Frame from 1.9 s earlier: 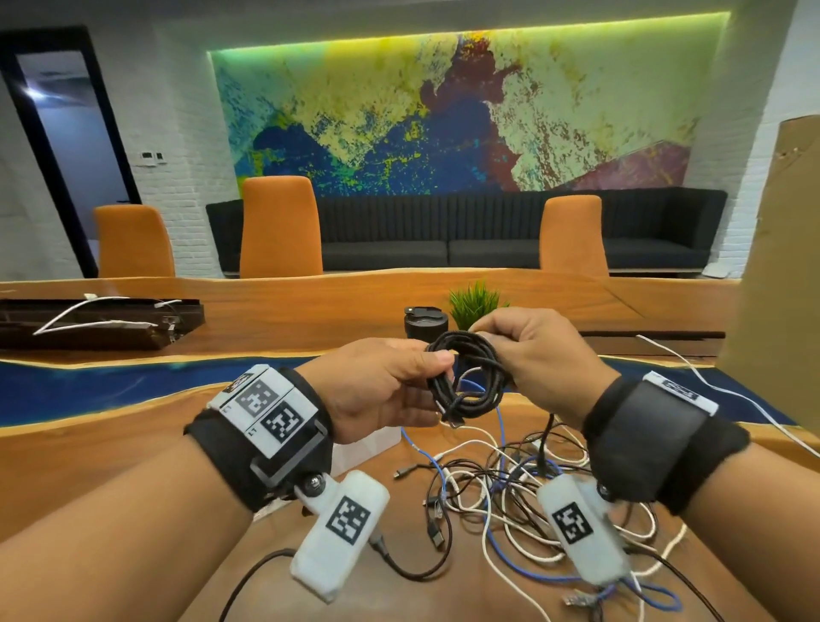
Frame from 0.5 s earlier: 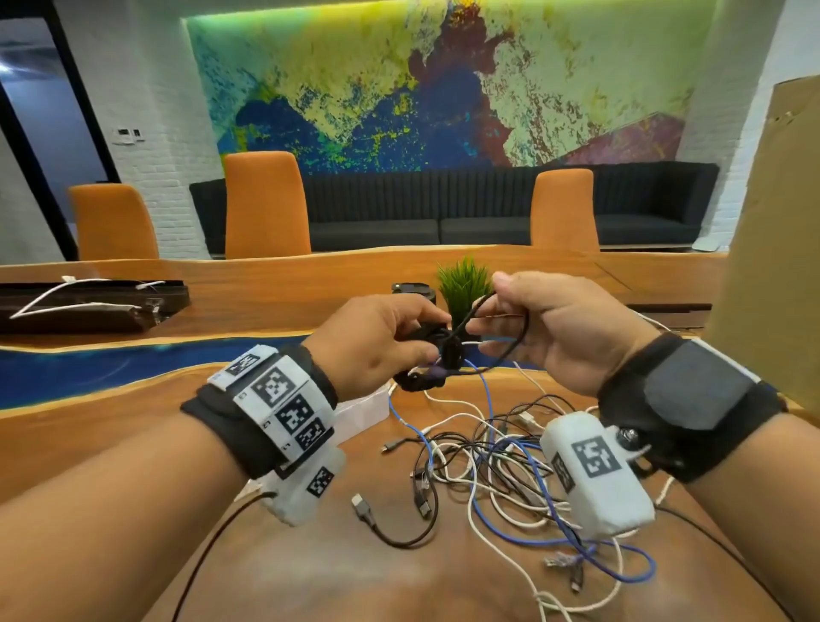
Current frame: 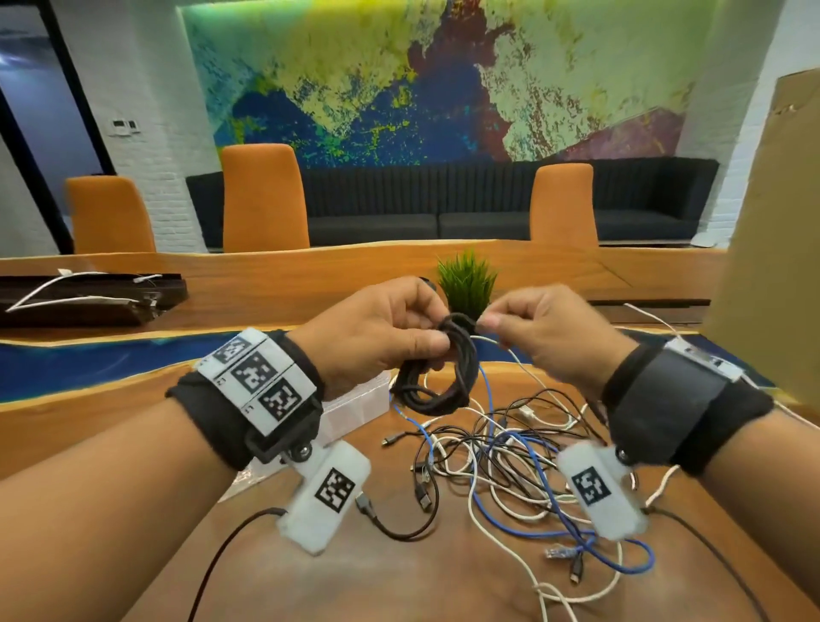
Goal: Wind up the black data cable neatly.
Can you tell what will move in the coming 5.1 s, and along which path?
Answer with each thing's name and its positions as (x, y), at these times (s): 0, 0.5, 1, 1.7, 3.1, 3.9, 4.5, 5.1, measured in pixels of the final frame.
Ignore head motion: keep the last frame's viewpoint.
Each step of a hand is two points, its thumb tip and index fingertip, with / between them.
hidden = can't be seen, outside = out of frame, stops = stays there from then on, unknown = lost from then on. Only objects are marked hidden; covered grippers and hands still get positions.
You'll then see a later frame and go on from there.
black braided data cable: (442, 367) (427, 369) (434, 331) (451, 374) (447, 323) (428, 324) (424, 353) (445, 342)
left hand: (443, 344)/(445, 320) (431, 344)/(437, 343) (432, 314)/(428, 328) (451, 368)/(447, 333) (438, 296)/(430, 302) (447, 305)/(441, 316) (419, 350)/(430, 306) (441, 327)/(452, 309)
right hand: (483, 316)/(479, 333) (460, 369)/(461, 383) (445, 333)/(440, 329) (444, 289)/(446, 309) (491, 281)/(476, 283) (430, 334)/(422, 333) (451, 320)/(449, 338) (467, 334)/(456, 332)

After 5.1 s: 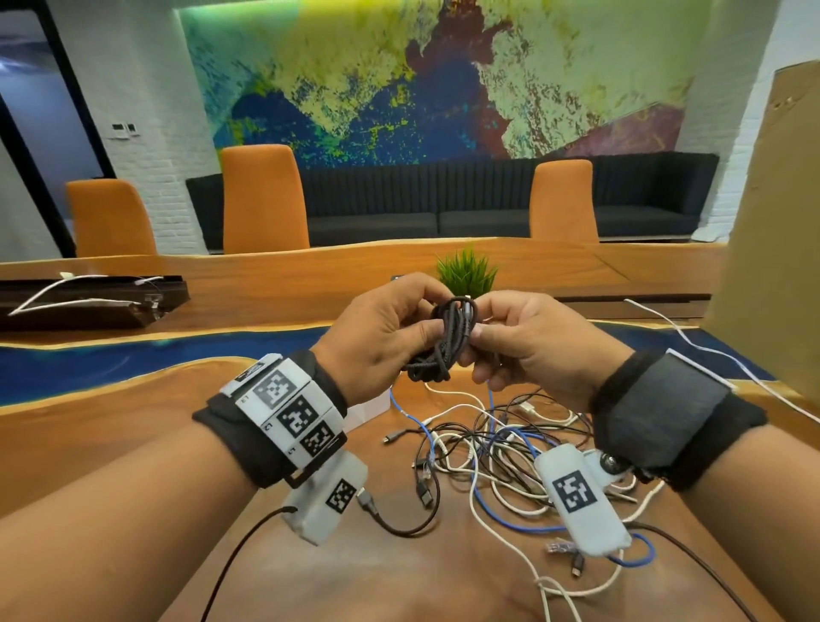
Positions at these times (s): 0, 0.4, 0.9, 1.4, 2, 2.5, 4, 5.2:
black braided data cable: (443, 339) (429, 317) (429, 347) (426, 370) (437, 366) (435, 365) (437, 350) (428, 348)
left hand: (440, 324)/(450, 305) (433, 308)/(439, 292) (429, 319)/(434, 301) (433, 341)/(438, 329) (443, 335)/(443, 324) (441, 335)/(441, 324) (436, 322)/(434, 314) (427, 323)/(426, 317)
right hand: (466, 330)/(455, 328) (487, 313)/(456, 279) (492, 315)/(465, 288) (449, 292)/(442, 276) (452, 294)/(441, 290) (449, 296)/(444, 287) (444, 317)/(447, 325) (455, 327)/(443, 312)

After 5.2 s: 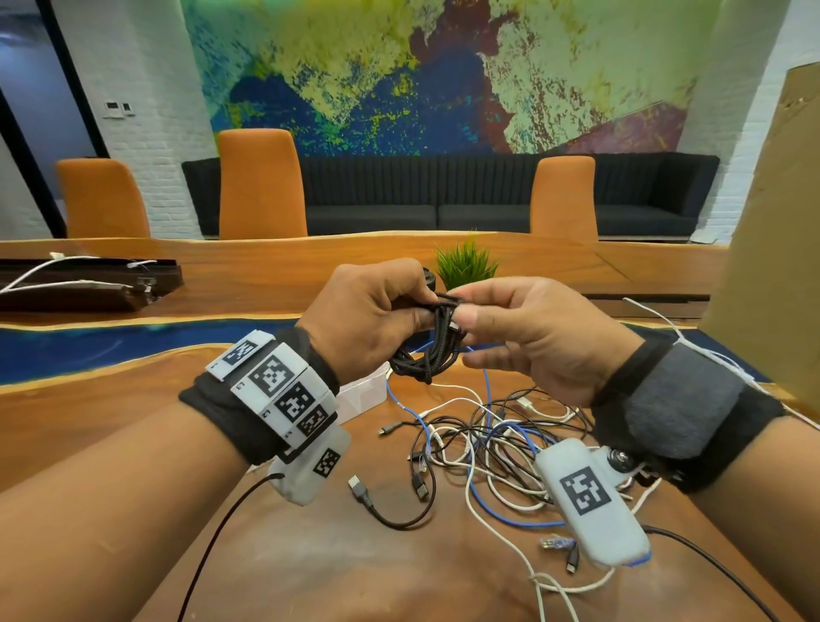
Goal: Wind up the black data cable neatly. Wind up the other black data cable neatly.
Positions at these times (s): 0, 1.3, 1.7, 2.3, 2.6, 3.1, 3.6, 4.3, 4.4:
black braided data cable: (433, 339) (568, 355) (639, 355) (669, 418) (639, 413) (628, 431) stops
left hand: (430, 314)/(430, 307) (523, 330)/(522, 323) (554, 348)/(553, 330) (507, 507)/(494, 500) (462, 487)/(460, 484) (413, 406)/(446, 389) (367, 393)/(391, 386) (369, 409)/(380, 411) (379, 453)/(379, 458)
right hand: (460, 318)/(447, 303) (537, 347)/(535, 336) (624, 353)/(624, 351) (669, 425)/(675, 417) (654, 422)/(663, 417) (551, 419)/(543, 421) (479, 440)/(491, 435) (483, 393)/(487, 393) (469, 404)/(474, 404)

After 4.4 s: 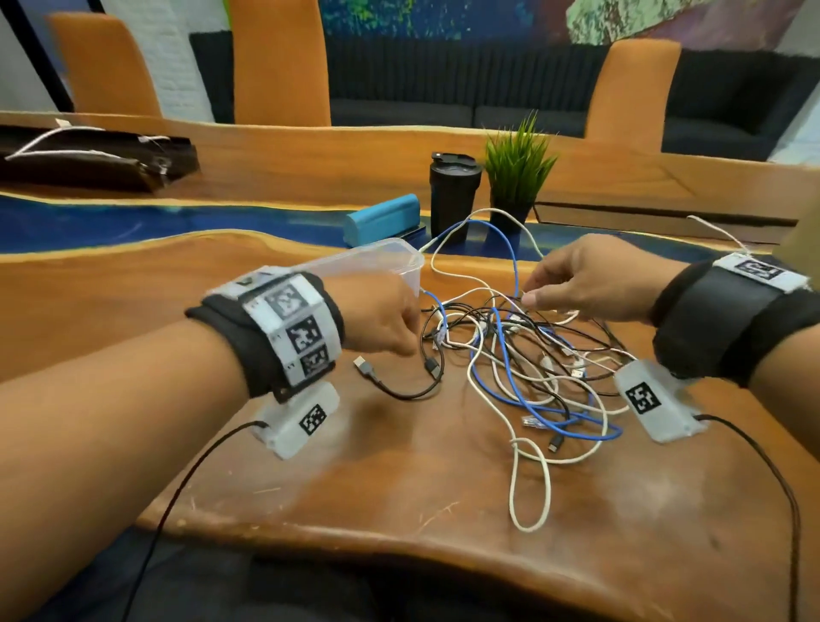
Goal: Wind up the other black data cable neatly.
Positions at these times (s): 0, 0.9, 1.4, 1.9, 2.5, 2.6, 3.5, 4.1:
thin black USB cable: (438, 372) (494, 136) (553, 59) outside (591, 169) (595, 180) (519, 77) (582, 99)
left hand: (416, 342)/(415, 348) (492, 24)/(496, 40) unknown
right hand: (519, 301)/(523, 302) (460, 232)/(461, 221) outside unknown

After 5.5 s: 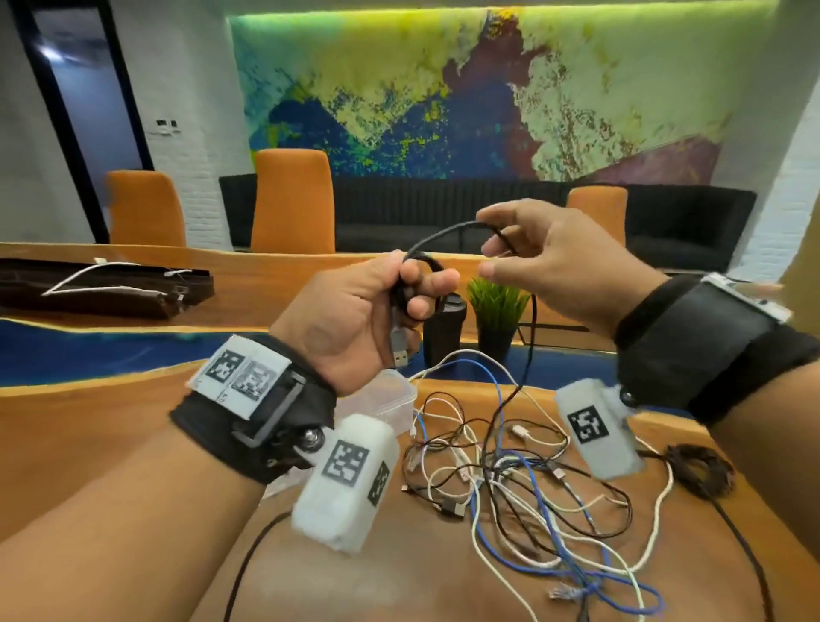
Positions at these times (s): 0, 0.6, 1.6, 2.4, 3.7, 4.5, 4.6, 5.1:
thin black USB cable: (448, 263) (451, 318) (481, 335) (435, 295) (515, 352) (521, 332) (497, 325) (519, 336)
left hand: (401, 254)/(411, 272) (460, 309)/(464, 341) (461, 291)/(474, 320) (419, 252)/(446, 276) (503, 315)/(498, 334) (506, 322)/(522, 311) (483, 312)/(498, 302) (499, 321)/(521, 318)
right hand: (485, 265)/(477, 227) (461, 356)/(464, 372) (487, 313)/(470, 317) (482, 391)/(470, 391) (521, 318)/(508, 322) (562, 321)/(548, 309) (567, 338)/(550, 330) (570, 322)/(560, 314)

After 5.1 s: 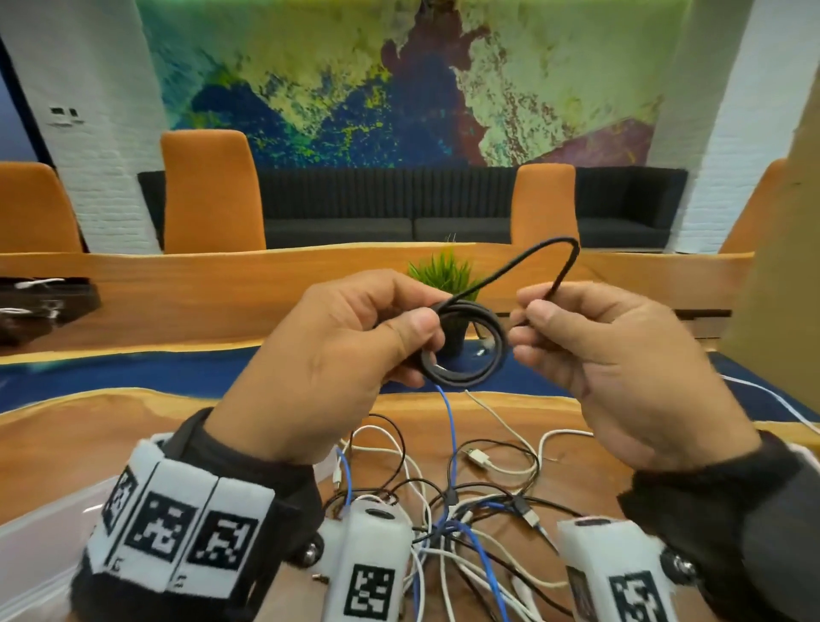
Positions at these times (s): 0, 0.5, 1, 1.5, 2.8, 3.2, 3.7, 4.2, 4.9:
thin black USB cable: (461, 341) (466, 334) (384, 289) (482, 307) (424, 292) (452, 291) (475, 349) (466, 333) (471, 348)
left hand: (427, 321)/(458, 313) (434, 315)/(459, 295) (351, 275)/(369, 260) (437, 300)/(453, 286) (412, 304)/(423, 297) (453, 325)/(455, 317) (465, 344)/(472, 353) (450, 327)/(466, 318) (471, 351)/(482, 344)
right hand: (535, 313)/(519, 301) (470, 346)/(447, 353) (535, 332)/(517, 337) (538, 302)/(530, 286) (475, 390)/(463, 387) (439, 396)/(438, 422) (482, 361)/(488, 347) (461, 352)/(482, 300) (505, 344)/(485, 318)

